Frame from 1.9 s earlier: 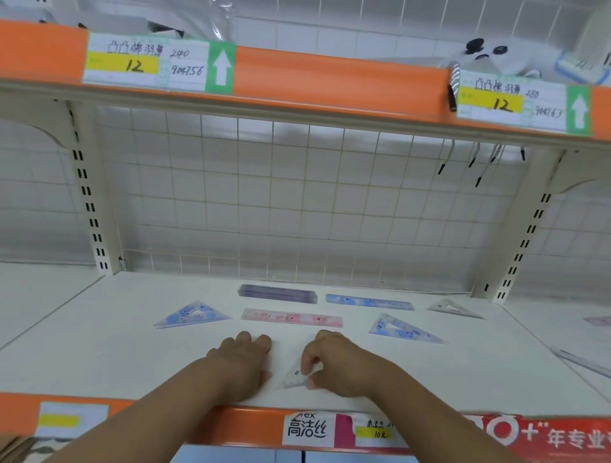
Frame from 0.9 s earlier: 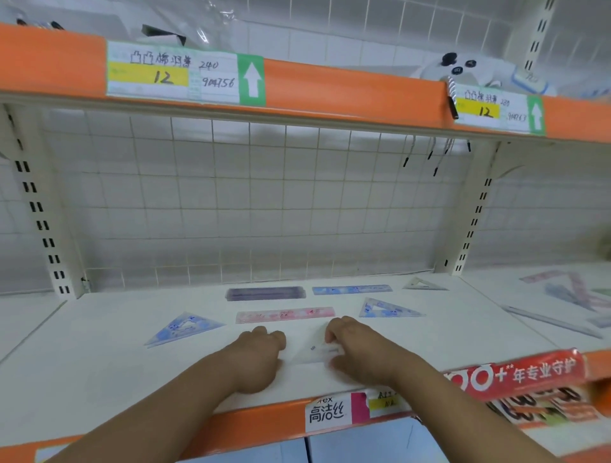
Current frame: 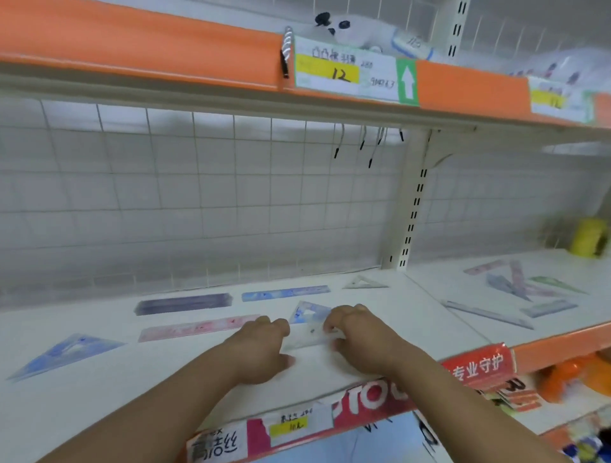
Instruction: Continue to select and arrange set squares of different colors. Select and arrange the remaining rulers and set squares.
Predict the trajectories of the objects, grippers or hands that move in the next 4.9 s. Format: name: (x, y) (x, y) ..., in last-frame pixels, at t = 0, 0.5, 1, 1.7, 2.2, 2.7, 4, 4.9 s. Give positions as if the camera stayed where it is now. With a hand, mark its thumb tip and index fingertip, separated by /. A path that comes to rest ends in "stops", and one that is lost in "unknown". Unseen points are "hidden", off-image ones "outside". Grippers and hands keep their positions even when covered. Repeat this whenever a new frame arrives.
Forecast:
clear gray set square: (317, 333) (363, 298) (355, 282) (357, 283) stops
left hand: (298, 354)/(291, 328) (361, 323)/(342, 306) (349, 317)/(328, 302) (346, 327)/(323, 313) (361, 332)/(334, 319) (374, 329)/(359, 329) (586, 303)/(561, 301) (526, 281)/(513, 281)
right hand: (334, 335)/(321, 322) (372, 301)/(362, 295) (359, 289)/(355, 289) (365, 285)/(359, 288) (367, 298)/(365, 301) (400, 318)/(427, 325) (600, 298)/outside (541, 272)/(540, 277)

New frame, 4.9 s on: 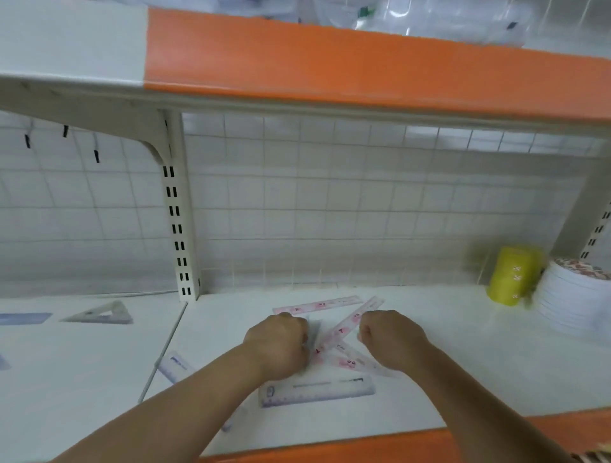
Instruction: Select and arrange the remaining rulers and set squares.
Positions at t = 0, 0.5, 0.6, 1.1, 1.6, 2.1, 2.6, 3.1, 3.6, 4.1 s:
pink patterned ruler: (317, 305) (309, 308) (309, 309) (308, 306) (321, 292) (330, 288) (329, 289) (321, 297) (293, 320) (258, 335)
pink patterned set square: (353, 361) (353, 361) (353, 361) (353, 361) (353, 361) (351, 362) (336, 349) (302, 330) (269, 336) (227, 362)
left hand: (305, 342)/(301, 336) (341, 324)/(326, 318) (342, 322)/(332, 315) (338, 331)/(317, 321) (336, 331)/(329, 329) (349, 372)/(342, 335) (343, 343)/(334, 332) (295, 335)/(292, 303) (262, 346)/(256, 313) (216, 376)/(210, 334)
right hand: (361, 327)/(366, 333) (337, 304)/(331, 298) (333, 305)/(327, 297) (334, 303)/(328, 296) (349, 293)/(334, 282) (359, 290)/(345, 279) (356, 287)/(344, 279) (336, 302)/(333, 289) (315, 315)/(303, 306) (282, 329)/(269, 317)

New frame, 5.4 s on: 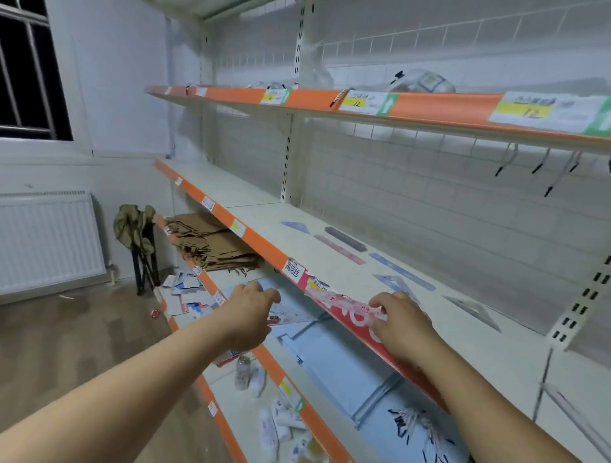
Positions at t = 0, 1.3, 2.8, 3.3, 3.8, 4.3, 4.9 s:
pink patterned ruler: (351, 305) (336, 244) (348, 285) (349, 284) (354, 283) (349, 271) (336, 245)
pink patterned set square: (284, 315) (291, 238) (299, 256) stops
left hand: (272, 317)/(281, 290) (279, 231)/(296, 223) (281, 254)/(285, 246) (281, 253)/(284, 247) (281, 253)/(284, 247) (281, 253)/(284, 248) (281, 248)/(278, 244)
right hand: (368, 315)/(366, 300) (340, 247)/(345, 243) (352, 288)/(353, 282) (358, 286)/(353, 278) (354, 284)/(356, 277) (350, 273)/(352, 263) (339, 248)/(342, 248)

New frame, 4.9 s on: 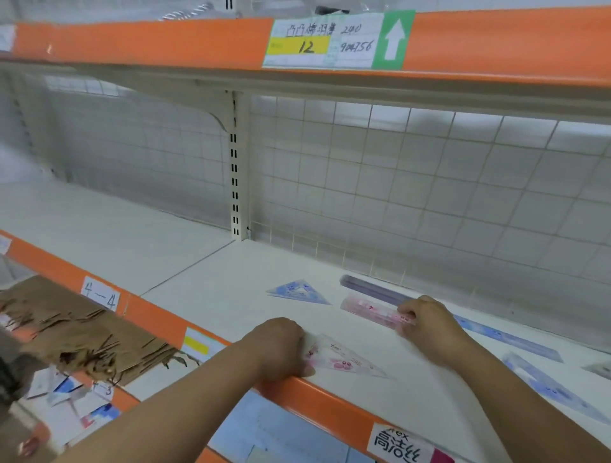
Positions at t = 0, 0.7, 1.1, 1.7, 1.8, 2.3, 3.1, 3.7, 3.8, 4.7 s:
pink patterned ruler: (384, 314) (380, 316) (395, 322) stops
pink patterned set square: (334, 357) (336, 357) (335, 356) (326, 357) (327, 357) (338, 345) (332, 351) (328, 348) (330, 348) (454, 372)
left hand: (311, 363)/(294, 350) (312, 363)/(294, 349) (313, 363)/(295, 350) (308, 360)/(289, 351) (307, 360)/(289, 347) (311, 366)/(300, 327) (299, 364)/(296, 334) (292, 360)/(293, 329) (296, 362)/(297, 330) (423, 393)/(412, 353)
right hand: (401, 324)/(400, 320) (400, 322)/(403, 329) (367, 333)/(364, 328) (336, 362)/(338, 356) (339, 361)/(341, 354) (340, 362)/(342, 341) (345, 356)/(344, 348) (336, 361)/(347, 352) (340, 360)/(350, 352) (499, 394)/(472, 374)

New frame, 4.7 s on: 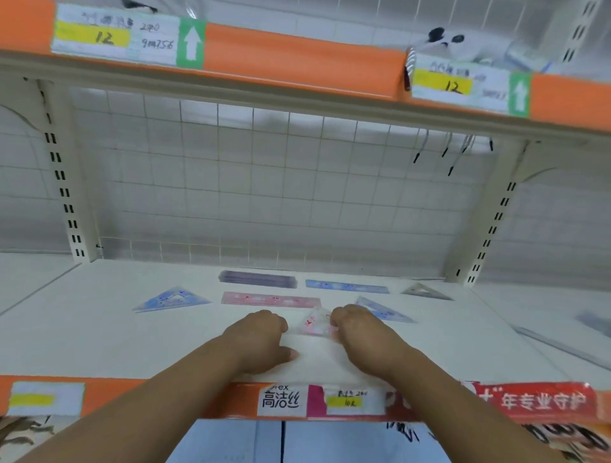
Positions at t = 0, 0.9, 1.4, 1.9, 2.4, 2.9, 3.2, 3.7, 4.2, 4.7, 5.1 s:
pink patterned set square: (320, 324) (438, 317) (424, 317) (425, 319) (427, 317) (443, 316) stops
left hand: (298, 349)/(288, 321) (439, 338)/(413, 329) (436, 341)/(413, 335) (436, 343)/(414, 334) (440, 342)/(416, 333) (462, 335)/(435, 315) (474, 340)/(450, 318) (552, 383)/(520, 349) outside outside outside
right hand: (351, 328)/(333, 320) (464, 313)/(458, 313) (450, 313)/(443, 310) (449, 315)/(443, 313) (452, 312)/(440, 304) (479, 312)/(468, 309) (501, 324)/(491, 321) (594, 373)/(586, 373) outside outside outside

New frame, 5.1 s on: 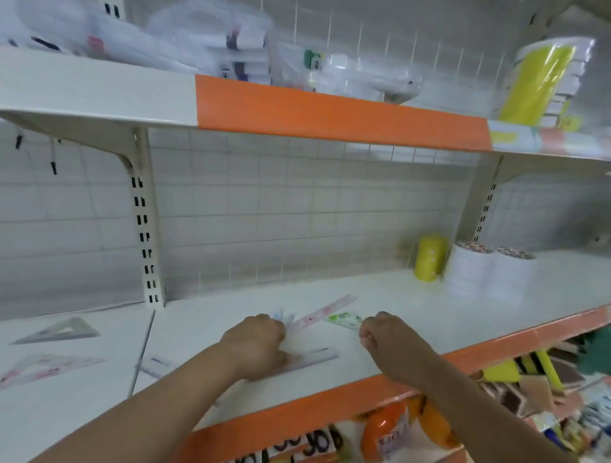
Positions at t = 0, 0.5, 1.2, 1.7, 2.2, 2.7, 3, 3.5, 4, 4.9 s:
green patterned set square: (346, 321) (346, 321) (342, 320) (348, 313) (352, 312) (331, 325) (290, 339) (77, 440) outside outside
clear ruler with purple markings: (298, 361) (298, 361) (304, 367) (302, 350) (284, 346) (269, 349) (211, 384) outside hidden hidden
left hand: (298, 350)/(291, 324) (315, 355)/(300, 351) (309, 359)/(298, 345) (308, 342)/(302, 347) (303, 343)/(307, 332) (279, 348)/(283, 325) (233, 380)/(232, 344) outside unknown
right hand: (366, 332)/(361, 337) (355, 314)/(353, 313) (347, 320)/(351, 316) (355, 323)/(357, 317) (364, 319)/(371, 315) (341, 329)/(330, 320) (299, 344)/(287, 334) (91, 447)/(82, 423) outside outside

